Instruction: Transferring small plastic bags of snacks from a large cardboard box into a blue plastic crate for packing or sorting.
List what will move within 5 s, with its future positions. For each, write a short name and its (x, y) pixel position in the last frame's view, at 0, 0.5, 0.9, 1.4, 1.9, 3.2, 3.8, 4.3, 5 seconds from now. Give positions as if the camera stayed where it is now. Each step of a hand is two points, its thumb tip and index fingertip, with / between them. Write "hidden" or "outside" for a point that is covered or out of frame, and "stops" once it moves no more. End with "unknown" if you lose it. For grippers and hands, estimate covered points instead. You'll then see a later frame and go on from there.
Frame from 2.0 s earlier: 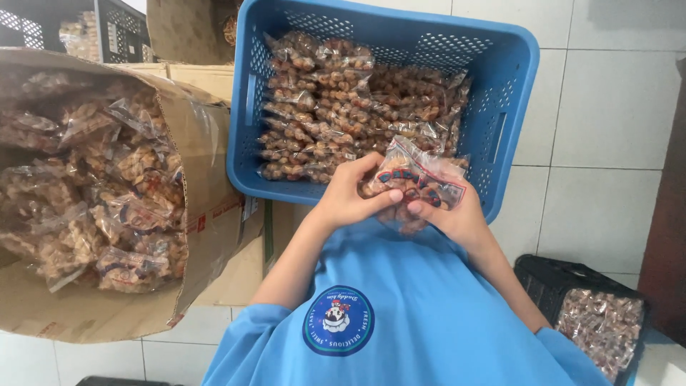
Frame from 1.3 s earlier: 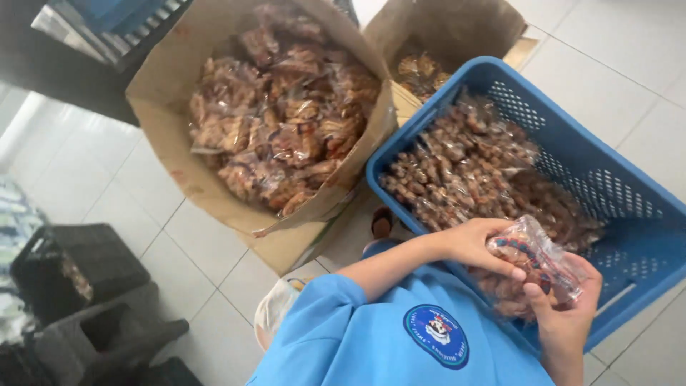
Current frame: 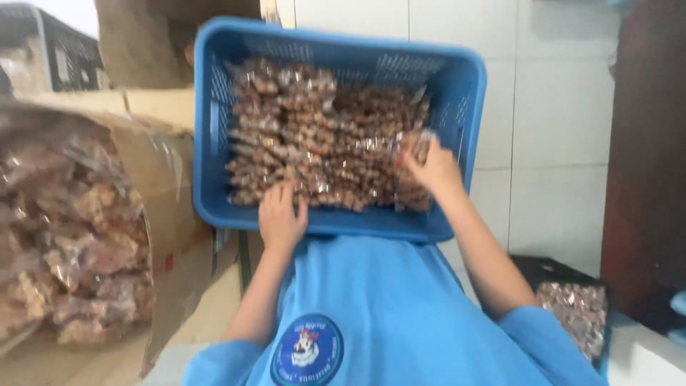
clear snack bags with red and blue label: (414, 166) (409, 190) (409, 198) (414, 191) (414, 191) (414, 191) (414, 191) (414, 191) hidden
clear bag of twisted snacks: hidden hidden hidden (84, 188) (52, 187) (342, 181) (274, 208) (345, 205) (427, 202)
clear bag of twisted snacks: hidden hidden hidden hidden hidden (106, 159) (133, 220) (249, 182) (376, 165)
left hand: (300, 199)/(295, 185) (300, 199)/(302, 194) (277, 199)/(280, 185) (44, 173)/(94, 189) (22, 226)/(11, 252) (106, 155)/(111, 157) (117, 221)/(127, 202) (246, 180)/(252, 163) (380, 181)/(388, 167)
right hand: (402, 155)/(427, 145) (390, 187)/(408, 194) (387, 180)/(416, 191) (400, 202)/(408, 205) (307, 202)/(302, 198) (335, 198)/(344, 164) (284, 201)/(278, 202) (346, 209)/(353, 196) (446, 213)/(434, 192)

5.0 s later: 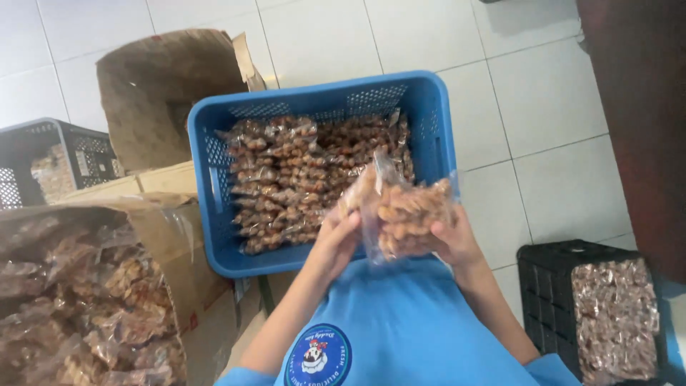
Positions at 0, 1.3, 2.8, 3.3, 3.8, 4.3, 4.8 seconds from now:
clear bag of twisted snacks: (413, 218) (428, 213) (418, 215) (409, 198) (402, 204) (368, 204) (362, 196)
clear bag of twisted snacks: (357, 195) (325, 183) (292, 208) (360, 204) (362, 203) (360, 200) (356, 192)
left hand: (363, 209)/(369, 194) (332, 208)/(324, 170) (286, 200)/(274, 185) (376, 227)/(394, 209) (361, 211)/(316, 163) (364, 227)/(325, 174) (355, 231)/(343, 178)
right hand: (431, 224)/(417, 207) (431, 209)/(437, 198) (418, 216)/(419, 202) (397, 201)/(397, 178) (407, 205)/(406, 184) (350, 239)/(383, 180) (363, 226)/(368, 166)

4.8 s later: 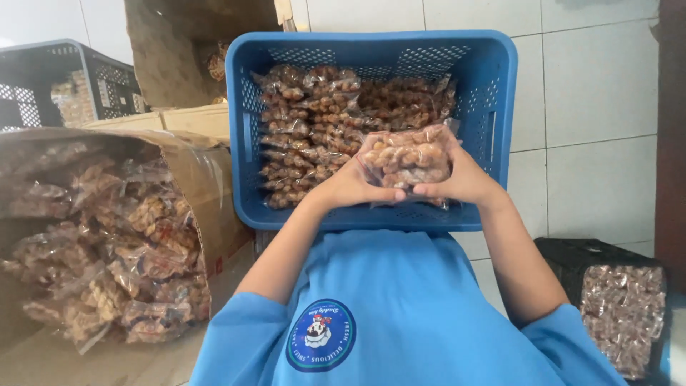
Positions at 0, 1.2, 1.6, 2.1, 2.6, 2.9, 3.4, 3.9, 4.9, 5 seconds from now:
clear bag of twisted snacks: (412, 165) (390, 167) (391, 161) hidden hidden hidden hidden hidden hidden hidden
clear bag of twisted snacks: (405, 160) (381, 163) (383, 157) hidden hidden hidden hidden hidden hidden hidden
clear bag of twisted snacks: hidden hidden hidden (161, 185) (92, 178) (205, 222) (358, 205) (399, 210) (347, 207) (351, 208)
clear bag of twisted snacks: hidden hidden hidden hidden hidden hidden hidden (153, 152) (233, 187) (247, 179)
left hand: (401, 201)/(396, 143) (365, 202)/(362, 203) (230, 174)/(231, 157) (153, 164)/(171, 179) (87, 186)/(89, 196) (157, 237)/(163, 251) (160, 171)/(156, 164) (170, 164)/(159, 141) (242, 204)/(232, 173) (267, 193)/(253, 170)
right hand: (406, 197)/(420, 134) (373, 204)/(364, 164) (369, 209)/(362, 157) (397, 199)/(402, 188) (397, 195)/(389, 190) (255, 254)/(254, 180) (363, 211)/(393, 166) (403, 214)/(421, 192) (347, 220)/(360, 196) (347, 217)/(365, 193)

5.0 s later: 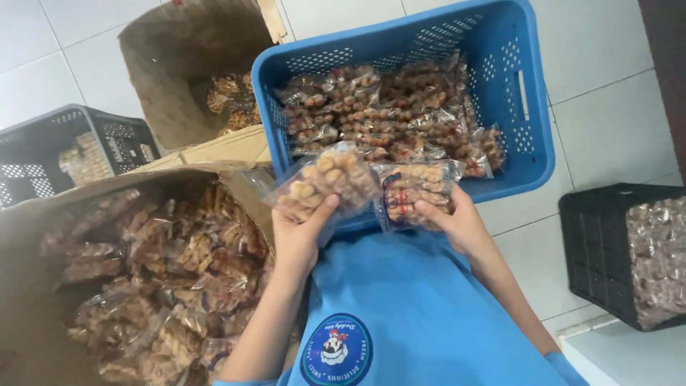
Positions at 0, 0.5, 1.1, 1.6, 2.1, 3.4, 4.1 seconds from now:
clear bag of twisted snacks: (415, 194) (472, 159) (532, 149) (510, 137) (503, 153) (430, 149) (426, 146)
clear bag of twisted snacks: (322, 184) (443, 145) (519, 164) (486, 150) (489, 167) (422, 136) (421, 135)
left hand: (345, 193)/(325, 174) (440, 149)/(429, 127) (523, 169)/(507, 132) (498, 149)/(477, 131) (499, 174)/(485, 128) (407, 139)/(414, 116) (419, 149)/(412, 123)
right hand: (415, 203)/(423, 176) (473, 164)/(479, 143) (531, 167)/(521, 144) (510, 137)/(502, 115) (499, 152)/(482, 125) (435, 138)/(442, 138) (426, 144)/(441, 134)

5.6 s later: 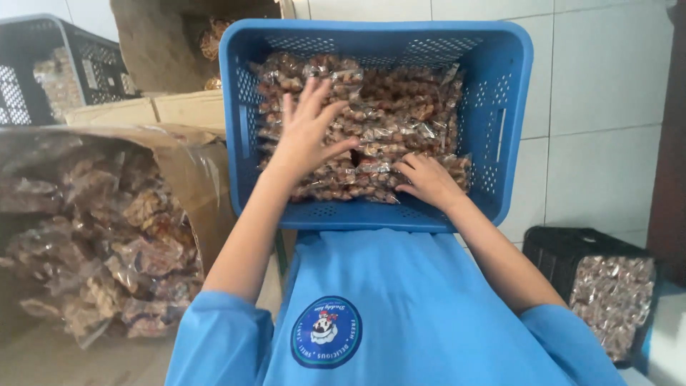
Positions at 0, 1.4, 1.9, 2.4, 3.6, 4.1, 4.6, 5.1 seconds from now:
clear bag of twisted snacks: hidden (158, 168) (91, 196) (254, 174) (387, 171) (411, 176) (417, 180) (382, 176)
clear bag of twisted snacks: hidden hidden hidden (131, 177) (292, 161) (377, 171) (342, 163) (356, 173)
left hand: (360, 147)/(347, 106) (170, 175)/(148, 151) (87, 210)/(87, 186) (114, 169)/(135, 166) (304, 167)/(289, 152) (376, 188)/(379, 158) (356, 177)/(333, 180) (360, 214)/(375, 182)
right hand: (398, 189)/(397, 167) (387, 195)/(396, 180) (332, 178)/(332, 170) (248, 199)/(270, 182) (383, 188)/(395, 162) (390, 196)/(417, 157) (404, 206)/(431, 164) (368, 190)/(400, 150)

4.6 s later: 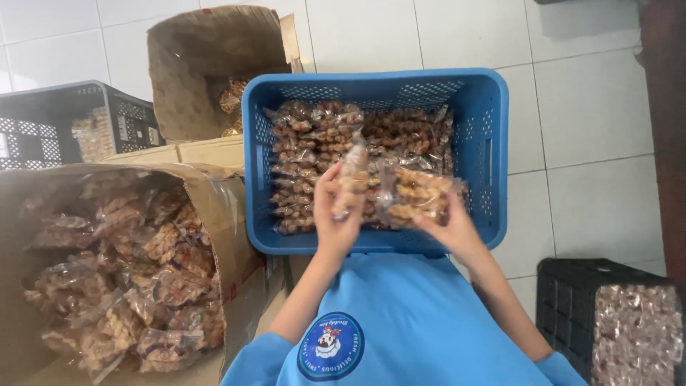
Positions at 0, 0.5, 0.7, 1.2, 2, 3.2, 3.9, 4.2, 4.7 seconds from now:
clear bag of twisted snacks: (420, 197) (388, 195) (371, 187) (322, 176) (398, 126) (386, 143) (386, 146) (379, 143) hidden
clear bag of twisted snacks: (352, 180) (365, 191) (351, 189) (314, 180) (394, 130) (384, 150) (385, 154) (379, 151) hidden
left hand: (365, 192)/(344, 196) (369, 224)/(382, 196) (346, 200)/(292, 144) (313, 197)/(291, 159) (304, 210)/(296, 186) (294, 221)/(296, 217) (299, 221)/(298, 222) (295, 218)/(294, 216) (169, 244)/(142, 249)
right hand: (409, 221)/(432, 184) (375, 207)/(403, 173) (359, 214)/(384, 168) (302, 202)/(338, 163) (404, 143)/(397, 114) (375, 165)/(376, 135) (371, 157)/(377, 134) (365, 152)/(373, 131) (236, 223)/(227, 190)

